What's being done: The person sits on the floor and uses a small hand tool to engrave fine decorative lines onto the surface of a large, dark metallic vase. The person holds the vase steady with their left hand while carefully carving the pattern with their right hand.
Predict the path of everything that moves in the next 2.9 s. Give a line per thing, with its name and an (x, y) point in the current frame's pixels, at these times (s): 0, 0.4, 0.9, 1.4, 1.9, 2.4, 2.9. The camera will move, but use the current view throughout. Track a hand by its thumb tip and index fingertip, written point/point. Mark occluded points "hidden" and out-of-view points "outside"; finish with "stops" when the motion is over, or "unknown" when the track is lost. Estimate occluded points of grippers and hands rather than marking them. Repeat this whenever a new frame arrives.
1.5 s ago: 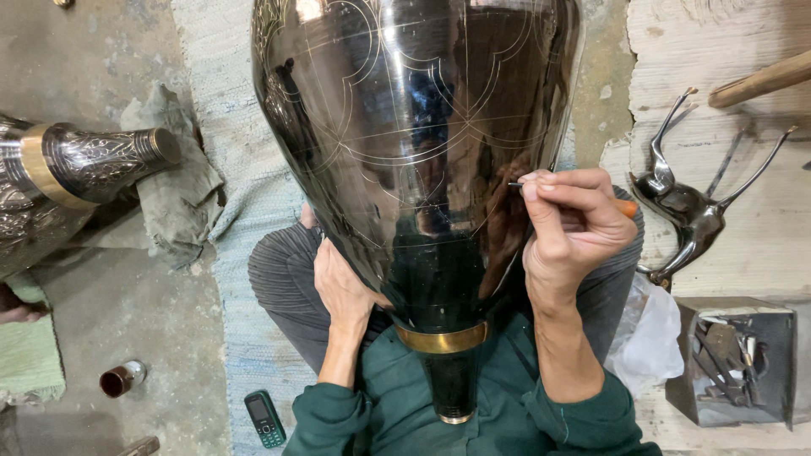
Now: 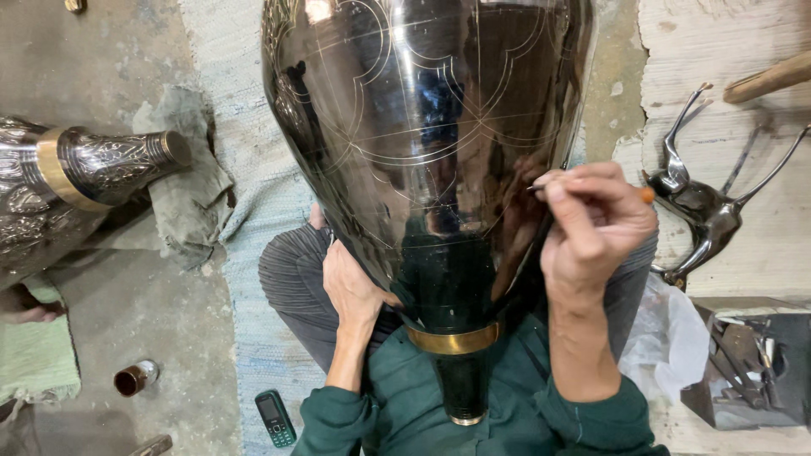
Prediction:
large dark metallic vase with brass band: (433, 165) (439, 161) (434, 153) (439, 148) (447, 146) stops
orange-handled engraving tool: (596, 191) (605, 115) (615, 37) (587, 127) (492, 133) (489, 134) (504, 143)
left hand: (368, 253)/(355, 229) (345, 257)/(327, 213) (327, 250)/(348, 227) (333, 252)/(332, 243) (344, 253)/(345, 250) stops
right hand: (561, 185)/(574, 184) (624, 22)/(580, 40) (608, 15)/(588, 68) (528, 139)/(550, 74) (437, 148)/(442, 124) (433, 144)/(435, 146) (443, 144)/(452, 148)

